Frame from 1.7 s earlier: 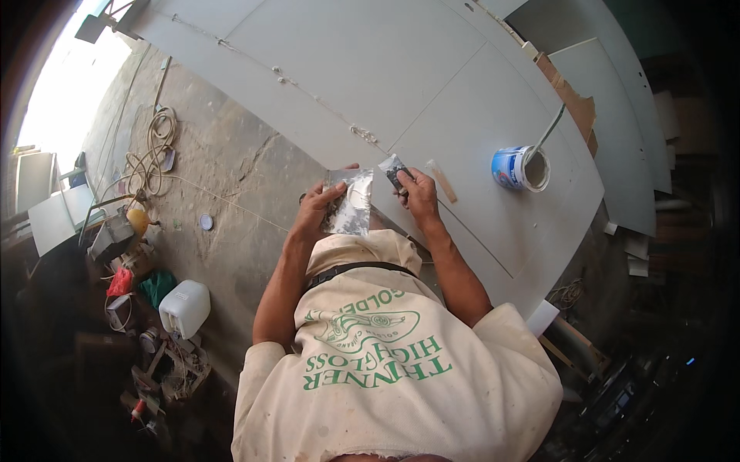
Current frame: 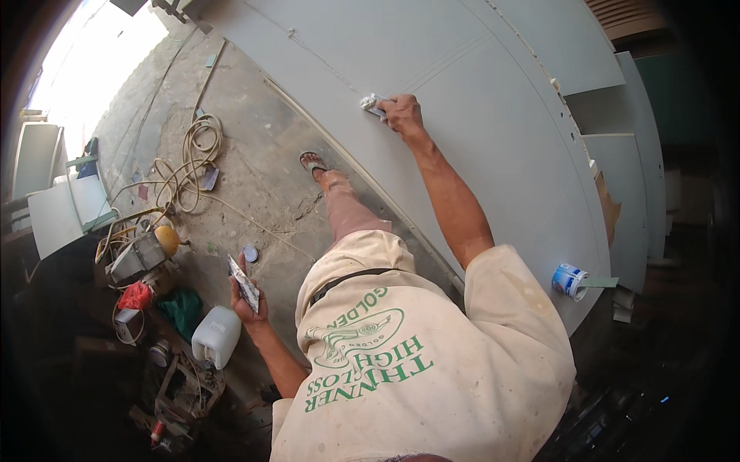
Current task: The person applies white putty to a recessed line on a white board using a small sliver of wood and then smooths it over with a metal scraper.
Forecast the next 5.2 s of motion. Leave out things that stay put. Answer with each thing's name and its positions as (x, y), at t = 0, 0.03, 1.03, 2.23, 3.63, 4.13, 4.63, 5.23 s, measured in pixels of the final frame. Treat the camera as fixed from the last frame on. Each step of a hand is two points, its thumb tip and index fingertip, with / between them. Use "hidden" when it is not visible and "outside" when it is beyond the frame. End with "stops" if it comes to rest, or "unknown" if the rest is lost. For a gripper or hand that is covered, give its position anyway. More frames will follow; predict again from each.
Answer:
wide metal putty plate: (244, 284) (242, 282) (200, 131) (330, 217) (470, 304) (446, 280) (303, 267) (227, 271)
small metal scraper: (375, 106) (370, 101) (224, 21) (340, 205) (480, 266) (451, 246) (278, 232) (198, 253)
small sliver of wood: (526, 292) (526, 292) (526, 292) (526, 292) (526, 292) (518, 289) (456, 181) (300, 45)
left hand: (228, 278)/(231, 258) (225, 274)/(228, 255) (184, 130)/(190, 120) (302, 204)/(317, 194) (472, 298)/(471, 278) (441, 267)/(442, 262) (285, 263)/(292, 258) (213, 272)/(211, 260)
right hand: (378, 102)/(381, 111) (374, 97)/(376, 106) (236, 15)/(227, 25) (362, 227)/(347, 216) (496, 279)/(494, 270) (518, 290)/(521, 285) (459, 186)/(458, 176) (312, 53)/(308, 40)

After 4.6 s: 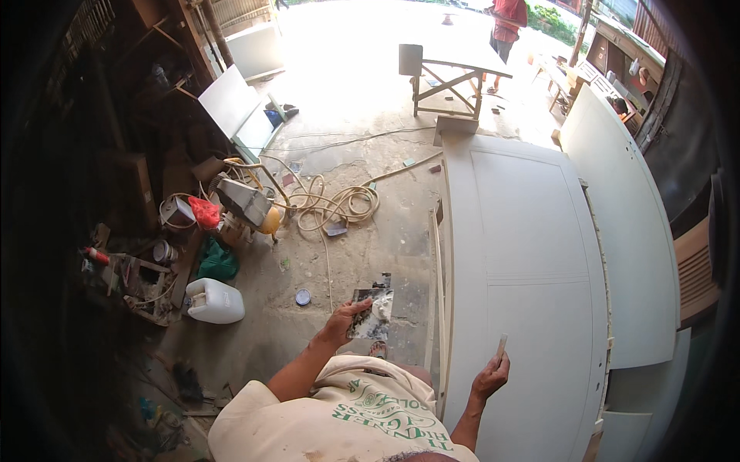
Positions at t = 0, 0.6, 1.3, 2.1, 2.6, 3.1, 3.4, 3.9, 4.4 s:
wide metal putty plate: (372, 314) (324, 270) (321, 239) (325, 243) (328, 243) (325, 263) (323, 283) (327, 305) (350, 333)
small metal scraper: (383, 282) (320, 241) (316, 212) (321, 215) (326, 216) (327, 230) (331, 253) (339, 274) (369, 301)
small sliver of wood: (501, 349) (478, 198) (472, 155) (469, 155) (473, 177) (483, 229) (487, 273) (488, 333) (483, 391)
left hand: (366, 301)/(373, 303) (315, 260)/(322, 254) (311, 230)/(319, 227) (314, 232)/(321, 228) (317, 234)/(324, 230) (316, 251)/(326, 248) (314, 272)/(324, 269) (318, 293)/(329, 290) (343, 319)/(355, 317)
right hand: (499, 355)/(503, 350) (480, 214)/(484, 204) (475, 171)/(475, 167) (471, 172)/(470, 162) (477, 197)/(476, 190) (487, 252)/(487, 241) (489, 296)/(490, 283) (489, 355)/(491, 341) (480, 411)/(484, 397)

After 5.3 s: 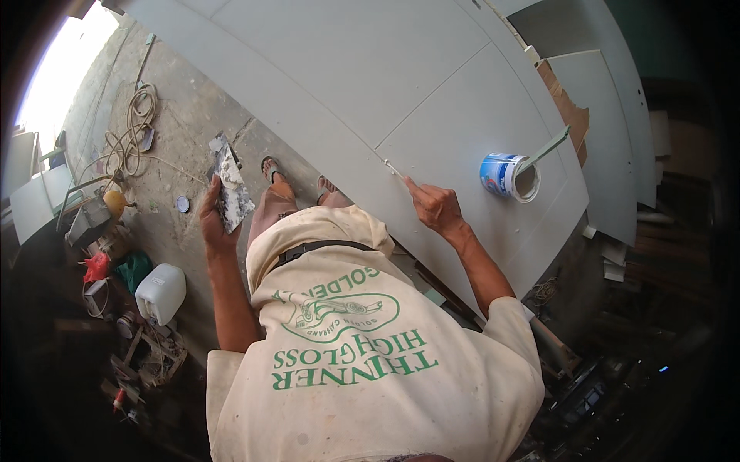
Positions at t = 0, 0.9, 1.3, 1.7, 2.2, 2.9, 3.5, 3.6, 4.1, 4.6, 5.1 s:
wide metal putty plate: (232, 189) (300, 152) (280, 149) (205, 142) (137, 137) (119, 143) (124, 136) (127, 135) (141, 130) (156, 139) (176, 145)
small metal scraper: (220, 146) (278, 114) (249, 117) (176, 121) (120, 130) (106, 142) (109, 136) (111, 134) (121, 125) (137, 121) (156, 119)
small sliver of wood: (395, 171) (317, 173) (311, 181) (295, 94) outside outside outside outside (217, 21) (276, 67) (344, 130)
left hand: (213, 181)/(223, 169) (283, 138)/(288, 137) (258, 139)/(261, 138) (185, 141)/(189, 139) (124, 140)/(128, 137) (108, 147)/(113, 144) (112, 140)/(117, 138) (114, 140)/(119, 137) (126, 133)/(130, 130) (140, 140)/(145, 140) (159, 142)/(164, 138)
right hand: (419, 195)/(407, 177) (340, 197)/(325, 174) (323, 191)/(316, 182) (308, 101)/(306, 100) outside outside outside outside (229, 25)/(226, 20) (291, 76)/(287, 68) (363, 144)/(356, 131)

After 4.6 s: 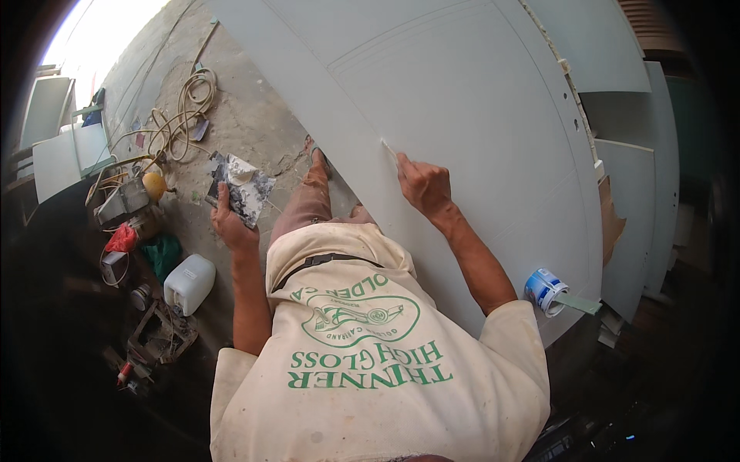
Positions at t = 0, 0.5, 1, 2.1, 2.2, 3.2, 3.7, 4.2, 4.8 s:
wide metal putty plate: (242, 189) (266, 203) (277, 209) (389, 330) (391, 330) (403, 320) (373, 317) (374, 323) (370, 324)
small metal scraper: (217, 162) (244, 169) (254, 174) (380, 308) (385, 308) (393, 293) (356, 293) (357, 301) (350, 300)
small sliver of wood: (390, 151) (460, 257) (478, 299) outside outside (452, 420) (473, 346) (468, 339) (469, 330)
left hand: (223, 187)/(227, 186) (250, 202)/(250, 189) (268, 214)/(258, 194) (373, 325)/(386, 318) (377, 325)/(391, 319) (386, 314)/(396, 307) (354, 316)/(361, 308) (354, 322)/(360, 315) (350, 323)/(356, 315)
right hand: (404, 168)/(402, 158) (449, 248)/(448, 237) (469, 292)/(469, 282) (436, 338)/(429, 345) (440, 340)/(437, 339) (447, 310)/(441, 308) (477, 243)/(474, 241) (471, 238)/(467, 237) (477, 231)/(471, 231)

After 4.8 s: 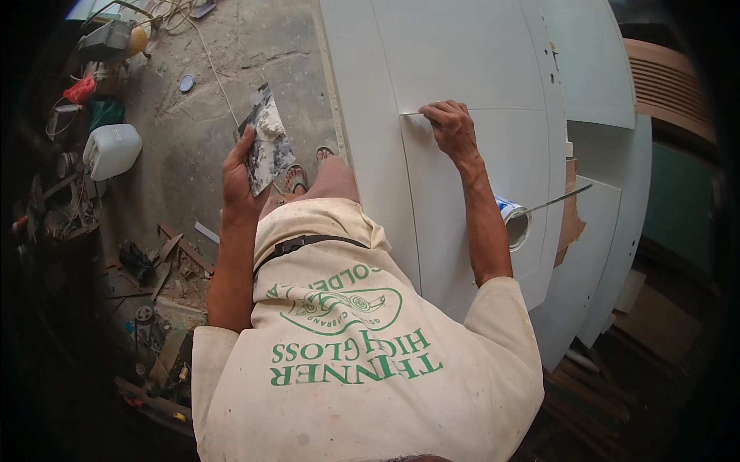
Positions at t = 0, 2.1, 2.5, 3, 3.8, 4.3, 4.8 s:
wide metal putty plate: (267, 146) (306, 166) (316, 163) (278, 159) (324, 163) (336, 107) (328, 63)
small metal scraper: (261, 94) (319, 110) (430, 118) (335, 154) (371, 179) (410, 174) (400, 146)
small sliver of wood: (412, 113) (384, 193) stops
left hand: (244, 131)/(257, 121) (297, 143)/(310, 145) (312, 142)/(326, 142) (266, 136)/(278, 135) (329, 137)/(335, 141) (342, 85)/(344, 93) (339, 45)/(341, 52)
right hand: (431, 114)/(424, 111) (375, 167)/(374, 156) (432, 121)/(432, 120) (344, 156)/(346, 156) (366, 206)/(364, 186) (413, 180)/(409, 176) (388, 154)/(399, 148)

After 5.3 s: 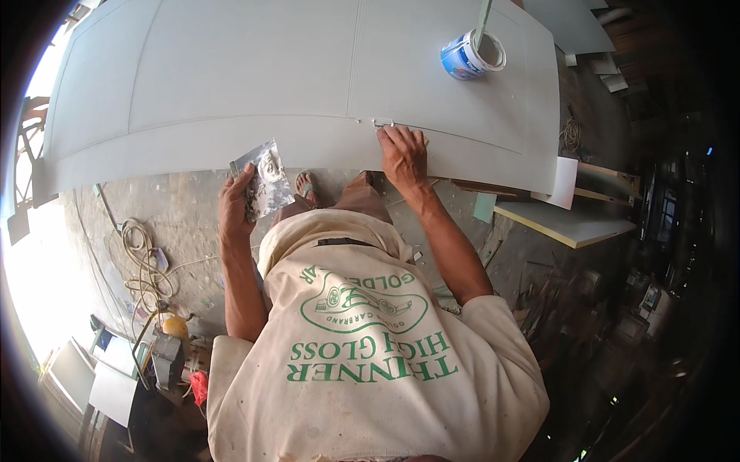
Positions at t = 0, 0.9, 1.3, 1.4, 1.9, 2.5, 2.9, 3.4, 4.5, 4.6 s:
wide metal putty plate: (262, 180) (270, 178) (271, 176) (271, 175) (276, 176) (298, 165) (292, 166) (298, 166) (312, 165) (312, 164)
small metal scraper: (384, 126) (380, 121) (397, 126) (393, 127) (388, 120) (329, 144) (322, 153) (357, 164) (352, 169) (353, 170)
left hand: (250, 167)/(255, 167) (257, 162)/(262, 161) (259, 161)/(265, 160) (259, 160)/(266, 159) (262, 160)/(270, 159) (285, 146)/(305, 145) (276, 146)/(289, 143) (288, 141)/(297, 144) (309, 143)/(313, 146) (307, 142)/(311, 146)
right hand: (389, 140)/(384, 129) (381, 135)/(376, 126) (397, 143)/(393, 130) (399, 140)/(395, 127) (384, 128)/(383, 126) (342, 167)/(331, 142) (331, 182)/(319, 154) (366, 172)/(363, 146) (355, 186)/(344, 172) (362, 184)/(354, 170)

